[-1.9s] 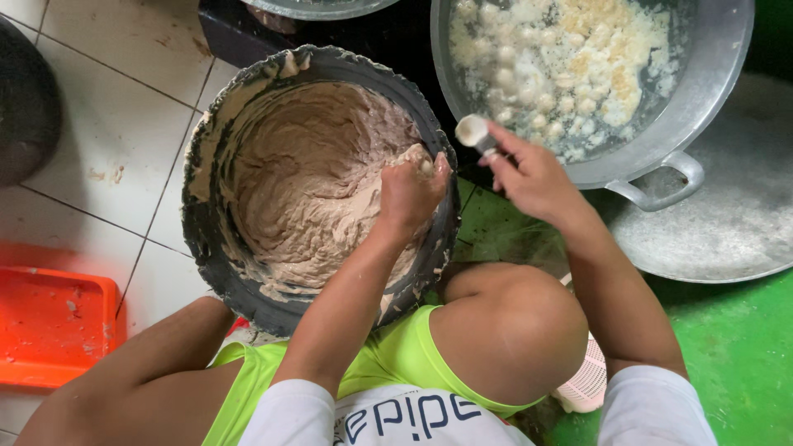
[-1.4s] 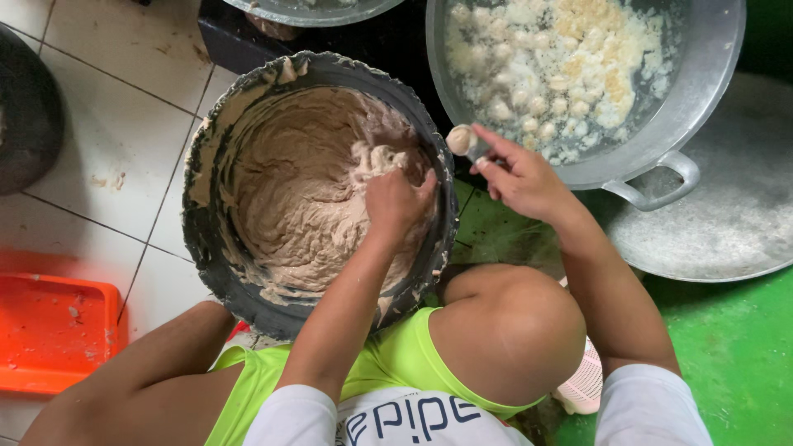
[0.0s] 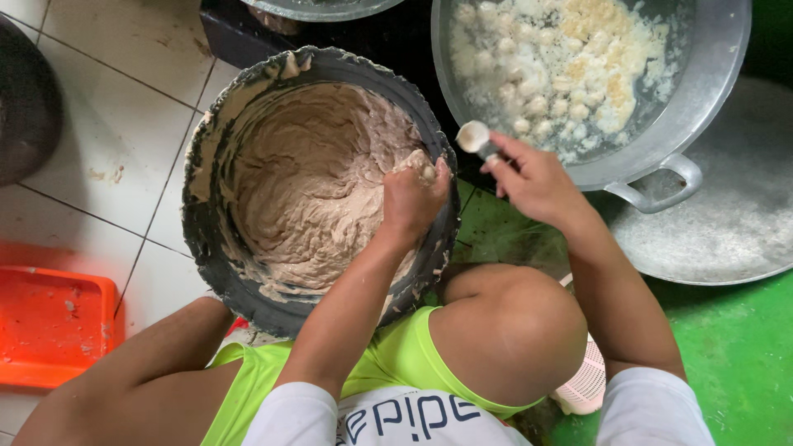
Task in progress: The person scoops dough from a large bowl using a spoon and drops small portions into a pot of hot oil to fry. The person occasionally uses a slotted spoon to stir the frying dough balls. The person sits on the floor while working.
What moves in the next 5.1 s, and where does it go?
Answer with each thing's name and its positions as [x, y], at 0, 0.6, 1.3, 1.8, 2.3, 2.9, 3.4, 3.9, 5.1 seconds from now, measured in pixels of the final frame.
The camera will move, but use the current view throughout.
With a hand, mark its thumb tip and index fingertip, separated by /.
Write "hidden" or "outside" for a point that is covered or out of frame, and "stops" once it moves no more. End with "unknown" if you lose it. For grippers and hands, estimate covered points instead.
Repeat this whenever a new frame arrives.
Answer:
small metal scoop spoon: [478, 141] [492, 116] [463, 153] [476, 134] [453, 166] [504, 108] [501, 123] [444, 174] [503, 117]
left hand: [443, 161]/[431, 178] [429, 185]/[400, 202] [438, 163]/[428, 174] [435, 163]/[426, 176] [449, 172]/[437, 173] [419, 185]/[388, 201] [434, 168]/[427, 176] [443, 181]/[431, 184] [428, 184]/[414, 196]
right hand: [495, 165]/[486, 133] [499, 135]/[502, 96] [481, 172]/[477, 159] [493, 160]/[489, 143] [472, 182]/[459, 144] [518, 130]/[520, 108] [514, 149]/[516, 135] [468, 192]/[449, 160] [516, 140]/[515, 104]

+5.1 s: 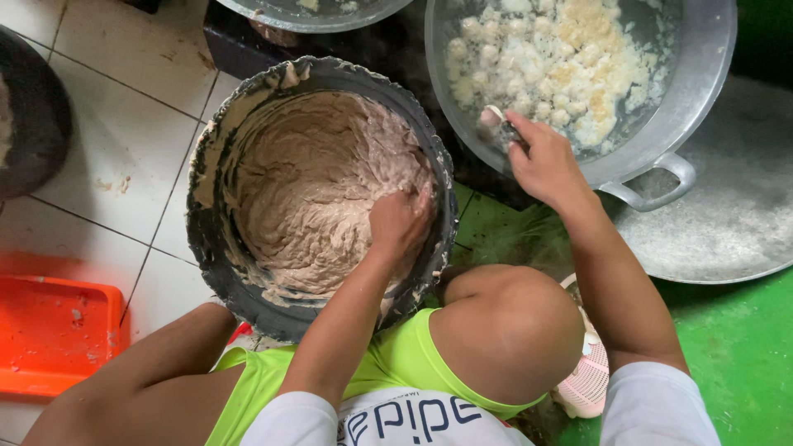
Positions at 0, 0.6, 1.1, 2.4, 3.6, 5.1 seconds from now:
small metal scoop spoon: [499, 121] [439, 182] [502, 122] [486, 147] hidden [409, 102]
left hand: [428, 189]/[414, 200] [440, 186]/[430, 186] [437, 175]/[429, 189] [361, 213]/[339, 213] [247, 179]/[234, 185] [147, 213]/[113, 213]
right hand: [512, 144]/[511, 109] [461, 199]/[444, 172] [513, 137]/[511, 111] [499, 170]/[494, 139] [443, 239]/[448, 215] [403, 117]/[419, 78]

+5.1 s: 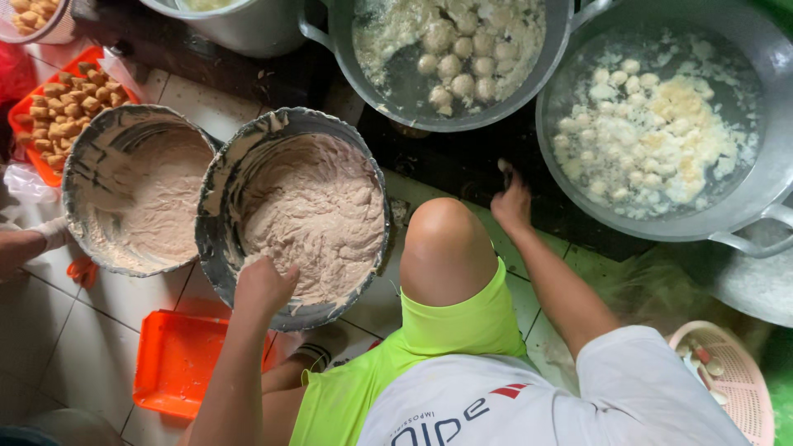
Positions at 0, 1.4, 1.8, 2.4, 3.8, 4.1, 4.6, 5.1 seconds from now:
small metal scoop spoon: [506, 171] hidden hidden hidden [503, 151] stops
wire skimmer with wooden handle: hidden hidden hidden outside [571, 63] [530, 89] [516, 100] [484, 107]
batch of large cooked dough balls: [458, 67] [458, 67] [458, 67] [458, 67] [458, 67] [458, 67] [458, 67] [433, 49]
left hand: [298, 267]/[272, 268] [329, 270]/[300, 257] [322, 266]/[297, 254] [331, 252]/[322, 259] [328, 253]/[308, 262] [337, 235]/[329, 233] [339, 241]/[334, 262] [322, 240]/[314, 249]

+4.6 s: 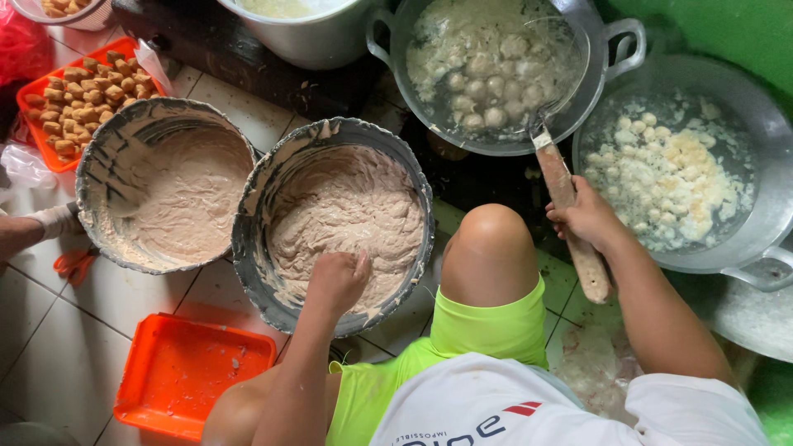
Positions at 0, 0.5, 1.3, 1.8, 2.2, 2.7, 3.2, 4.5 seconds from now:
wire skimmer with wooden handle: [541, 136] [516, 141] [555, 116] outside outside outside outside [495, 33]
batch of large cooked dough balls: [492, 93] [478, 82] [521, 55] [437, 23] [383, 3] outside hidden hidden
left hand: [370, 252]/[361, 273] [357, 249]/[345, 258] [355, 259]/[340, 255] [373, 249]/[359, 244] [374, 238]/[361, 240] [377, 235]/[363, 240] [364, 252]/[345, 258] [366, 254]/[347, 258]
right hand: [551, 214]/[560, 184] [540, 215]/[537, 193] [572, 213]/[577, 185] [567, 94]/[568, 53] [407, 8]/outside [429, 10]/outside [603, 97]/[633, 27] [538, 134]/[541, 109]

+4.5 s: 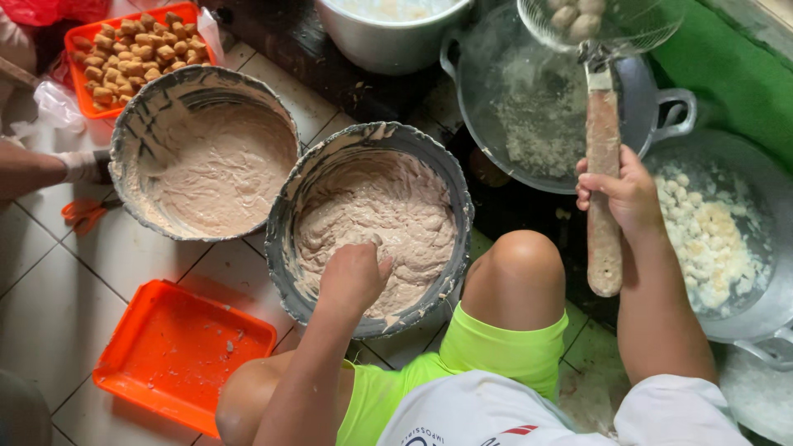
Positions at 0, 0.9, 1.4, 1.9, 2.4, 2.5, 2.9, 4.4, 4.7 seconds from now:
wire skimmer with wooden handle: [598, 74] [468, 12] [705, 148] [741, 235] [731, 240] [724, 251] stops
left hand: [392, 260]/[370, 260] [388, 255]/[368, 255] [371, 268]/[347, 271] [349, 274]/[328, 269] [322, 269]/[306, 259] [311, 265]/[293, 255] [275, 279]/[244, 273] [298, 262]/[291, 261] [337, 240]/[325, 242]
right hand: [584, 177]/[590, 154] [482, 78]/[488, 11] [642, 251]/[682, 218] [656, 288]/[707, 282] [651, 287]/[686, 279] [625, 275]/[641, 266] [443, 258]/[456, 238] [466, 227]/[467, 220] [498, 222]/[497, 212]

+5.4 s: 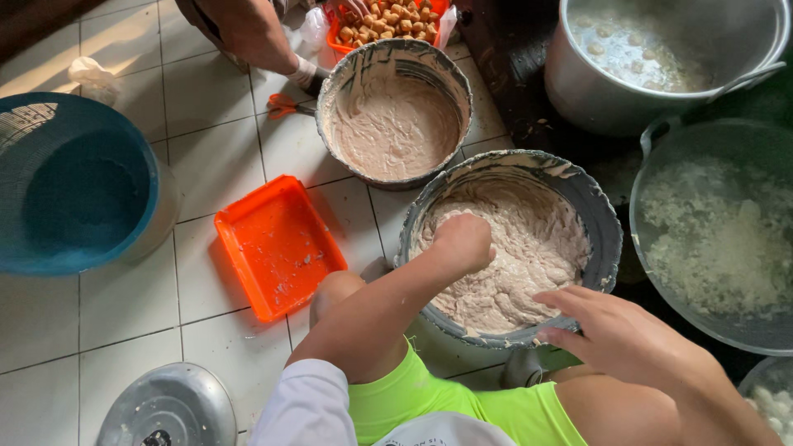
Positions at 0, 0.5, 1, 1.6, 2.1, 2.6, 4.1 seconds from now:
left hand: [491, 254]/[476, 243] [496, 268]/[478, 259] [496, 274]/[480, 266] [513, 264]/[514, 258] [489, 265]/[480, 260] [462, 262]/[443, 250] [392, 224]/[384, 215]
right hand: [542, 334]/[538, 294] [521, 300]/[527, 284] [527, 298]/[531, 279] [544, 280]/[547, 264] [539, 276]/[545, 261] [552, 259]/[557, 249] [621, 351]/[641, 351]

